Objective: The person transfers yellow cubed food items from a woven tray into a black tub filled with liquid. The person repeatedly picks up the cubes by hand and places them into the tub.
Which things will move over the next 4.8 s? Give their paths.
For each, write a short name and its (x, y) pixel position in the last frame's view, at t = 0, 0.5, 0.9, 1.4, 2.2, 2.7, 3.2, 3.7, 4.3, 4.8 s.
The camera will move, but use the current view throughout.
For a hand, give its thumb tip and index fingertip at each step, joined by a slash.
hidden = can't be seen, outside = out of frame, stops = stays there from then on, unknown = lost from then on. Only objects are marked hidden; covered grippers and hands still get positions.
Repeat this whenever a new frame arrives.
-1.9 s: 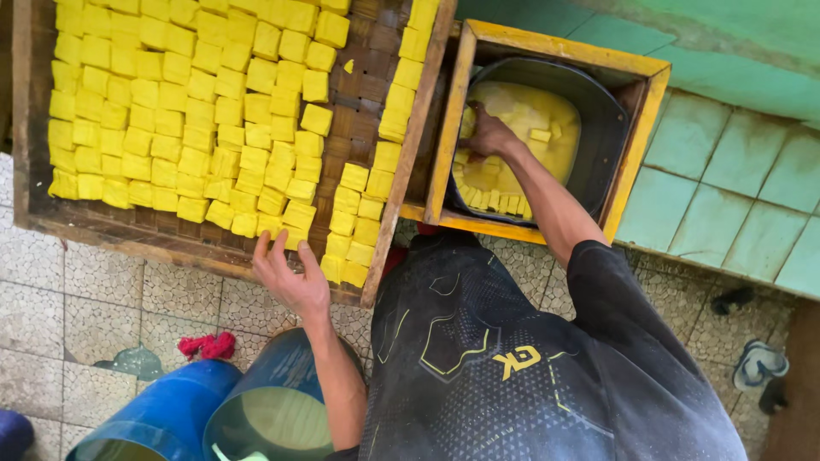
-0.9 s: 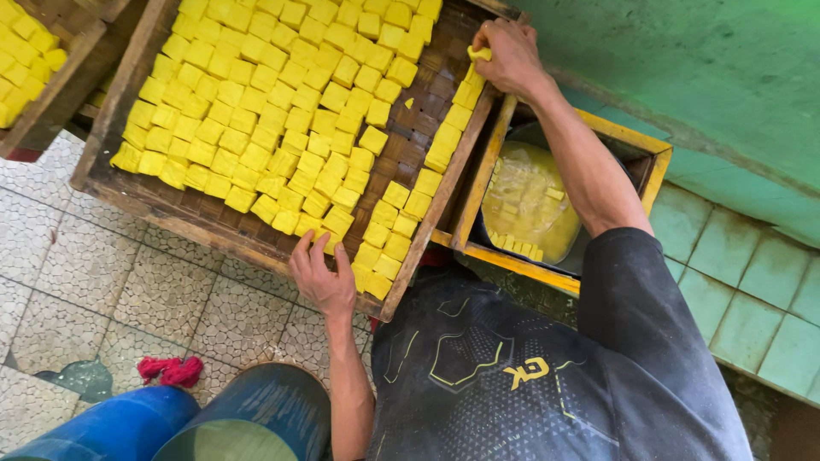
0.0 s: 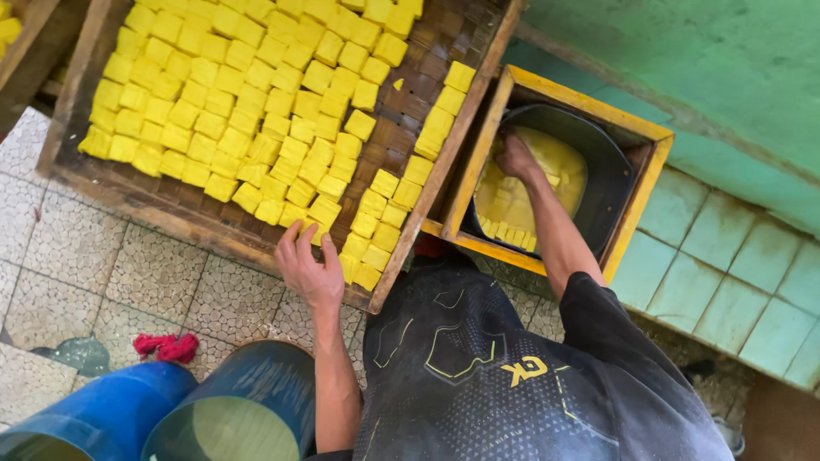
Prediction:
stack of yellow cubes: (447, 102) (448, 106) (430, 155) (378, 258) (283, 322) (280, 350) (485, 258) (495, 277) (504, 293) (504, 293)
stack of yellow cubes: hidden hidden hidden hidden hidden hidden hidden (342, 295) (329, 305) (269, 335)
left hand: (325, 236)/(313, 227) (322, 252)/(309, 243) (314, 281)/(301, 272) (359, 259)/(355, 240) (260, 318)/(276, 297) (213, 336)/(270, 291) (362, 304)/(366, 274) (277, 328)/(280, 310) (307, 317)/(318, 295) (249, 314)/(261, 299)
right hand: (491, 150)/(492, 120) (456, 86)/(459, 70) (439, 158)/(442, 133) (399, 252)/(390, 218) (355, 279)/(359, 250) (293, 392)/(279, 350) (494, 250)/(473, 240) (512, 294)/(518, 285) (342, 295)/(339, 278) (281, 353)/(284, 321)

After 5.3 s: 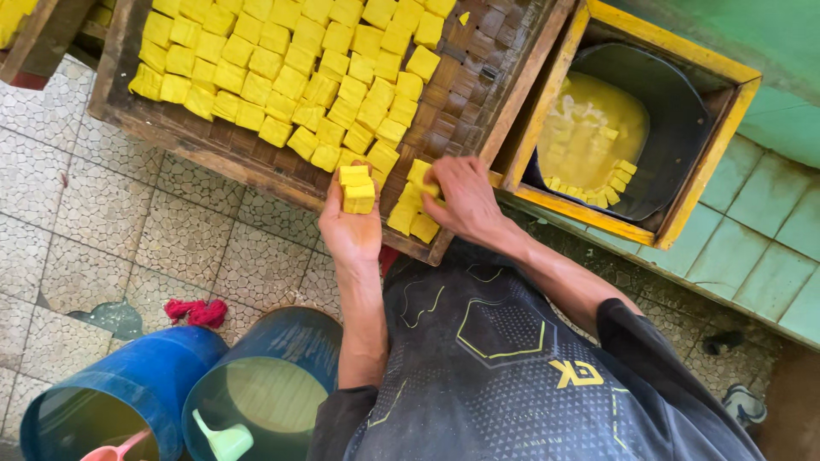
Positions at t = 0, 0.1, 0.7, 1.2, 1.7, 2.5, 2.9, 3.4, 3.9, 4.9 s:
stack of yellow cubes: (357, 190) (352, 193) (328, 190) (437, 170) hidden hidden (633, 141) stops
stack of yellow cubes: hidden hidden hidden hidden hidden outside outside outside (426, 154) (403, 191)
left hand: (330, 181)/(341, 164) (325, 190)/(339, 171) (299, 191)/(320, 168) (416, 140)/(458, 111) (427, 142)/(403, 126) (428, 163)/(411, 150) (432, 181)/(419, 170) (431, 184)/(418, 173) (411, 150)/(412, 136) (382, 182)/(388, 170)
right hand: (426, 197)/(427, 178) (427, 188)/(428, 163) (397, 234)/(395, 197) (466, 197)/(463, 137) (624, 118)/(623, 98) outside outside outside (447, 114)/(432, 84) (442, 46)/(454, 14)

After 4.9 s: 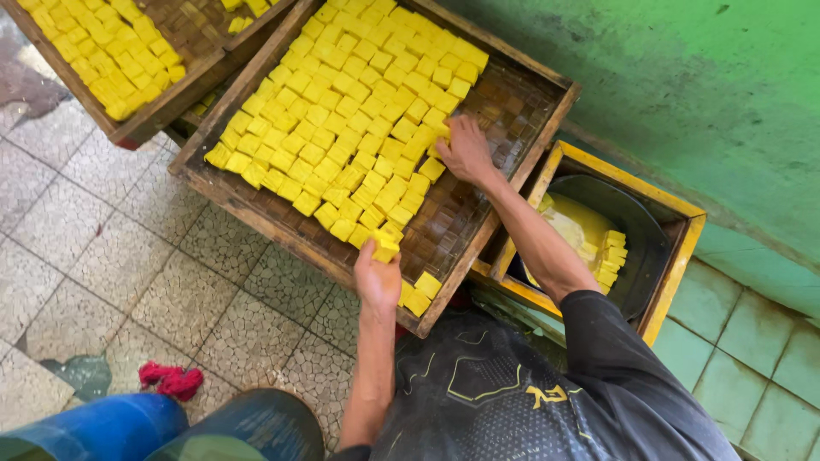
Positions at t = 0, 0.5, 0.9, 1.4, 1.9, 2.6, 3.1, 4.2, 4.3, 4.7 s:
stack of yellow cubes: (384, 247) (386, 246) (360, 244) (353, 241) (385, 232) (554, 210) (576, 199) (588, 200) stops
single yellow cube: hidden hidden (430, 242) (430, 242) (430, 242) (430, 242) (430, 242) (411, 242) (411, 248) (606, 219)
left hand: (365, 236)/(373, 227) (340, 231)/(378, 217) (336, 234)/(353, 219) (324, 231)/(350, 215) (331, 225)/(380, 205) (392, 208)/(382, 193) (376, 232)/(363, 223) (370, 236)/(360, 227) (371, 235)/(362, 226) (376, 231)/(366, 225)
right hand: (432, 132)/(443, 111) (419, 157)/(425, 146) (418, 170)/(431, 156) (393, 202)/(404, 179) (394, 267)/(403, 207) (559, 201)/(557, 191) (582, 182)/(601, 198) (424, 244)/(428, 226) (425, 249)/(429, 234) (613, 207)/(629, 201)

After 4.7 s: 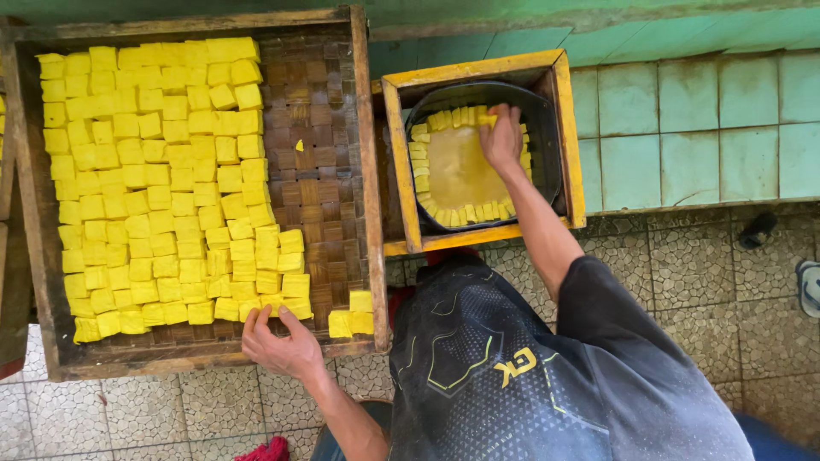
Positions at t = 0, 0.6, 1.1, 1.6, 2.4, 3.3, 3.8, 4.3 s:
stack of yellow cubes: hidden hidden (230, 64) (217, 58) (221, 106) (292, 316) (284, 315) (277, 310)
left hand: (281, 311)/(268, 312) (281, 308)/(272, 310) (295, 307)/(271, 308) (291, 309)/(263, 308) (279, 306)/(258, 305) (260, 327)/(277, 300) (251, 335)/(257, 312) (239, 336)/(238, 322)
right hand: (481, 117)/(490, 101) (484, 125)/(488, 102) (335, 78)/(334, 67) (196, 33)/(214, 16) (211, 119)/(211, 90) (206, 165)/(205, 148) (213, 218)/(208, 184) (221, 253)/(207, 219)

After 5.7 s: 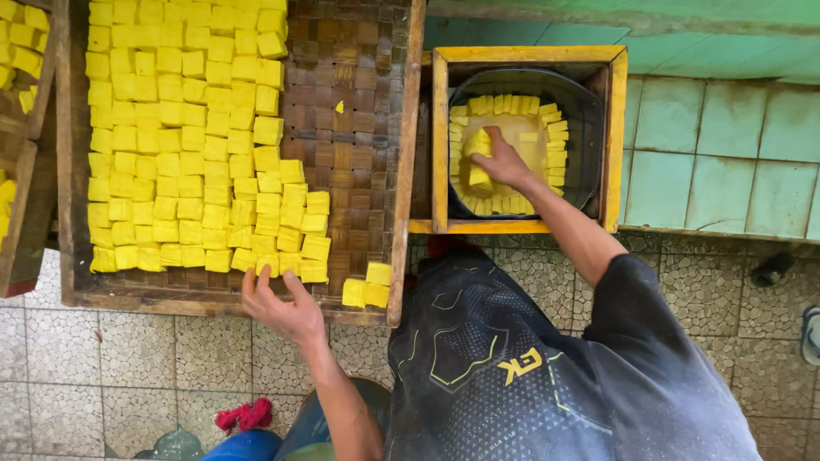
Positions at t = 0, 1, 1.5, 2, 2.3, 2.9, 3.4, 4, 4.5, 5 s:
small bunch of yellow cubes: (290, 173) (283, 210) (455, 107) (475, 115) (471, 123) (471, 123) hidden hidden hidden hidden
stack of yellow cubes: hidden hidden hidden hidden hidden hidden (258, 32) outside (235, 39) (302, 252)
left hand: (286, 272)/(265, 269) (279, 290)/(260, 288) (282, 276)/(267, 274) (290, 268)/(275, 266) (287, 270)/(273, 268) (288, 270)/(275, 268) (289, 269)/(275, 267) (278, 241)/(263, 240) (268, 246)/(259, 244) (279, 246)/(294, 228)
right hand: (465, 157)/(481, 122) (292, 214)/(287, 194) (457, 113)/(453, 96) (474, 126)/(472, 112) (469, 162)/(483, 156) (479, 153)/(482, 138) (290, 31)/(298, 17) outside (229, 49)/(235, 25) (234, 58)/(247, 32)

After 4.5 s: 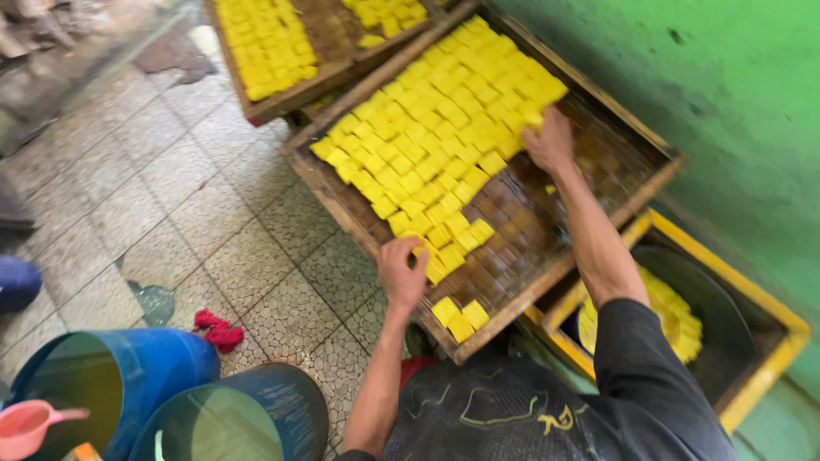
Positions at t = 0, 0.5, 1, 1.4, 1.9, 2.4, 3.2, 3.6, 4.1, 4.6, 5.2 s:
stack of yellow cubes: (533, 120) (440, 270) (416, 284) (409, 266) (407, 259) (529, 280) (639, 286) (624, 293) (624, 293) hidden hidden
small bunch of yellow cubes: hidden (478, 238) (478, 238) (478, 238) (478, 238) (478, 238) (478, 238) (476, 241) (446, 228) (637, 274) hidden
left hand: (424, 246)/(418, 240) (427, 253)/(446, 250) (393, 267)/(417, 263) (377, 250)/(413, 245) (364, 248)/(408, 228) (440, 264)/(429, 236) (430, 266)/(420, 253) (425, 269)/(414, 255) (417, 269)/(410, 257) (427, 260)/(421, 251) (442, 256)/(433, 247)
right hand: (521, 122)/(535, 112) (524, 129)/(545, 122) (489, 153)/(505, 135) (457, 187)/(470, 162) (411, 278)/(426, 229) (530, 279)/(533, 250) (614, 285)/(642, 274) (471, 249)/(481, 237) (438, 239)/(455, 226) (643, 270)/(647, 256) (662, 239)/(663, 237)

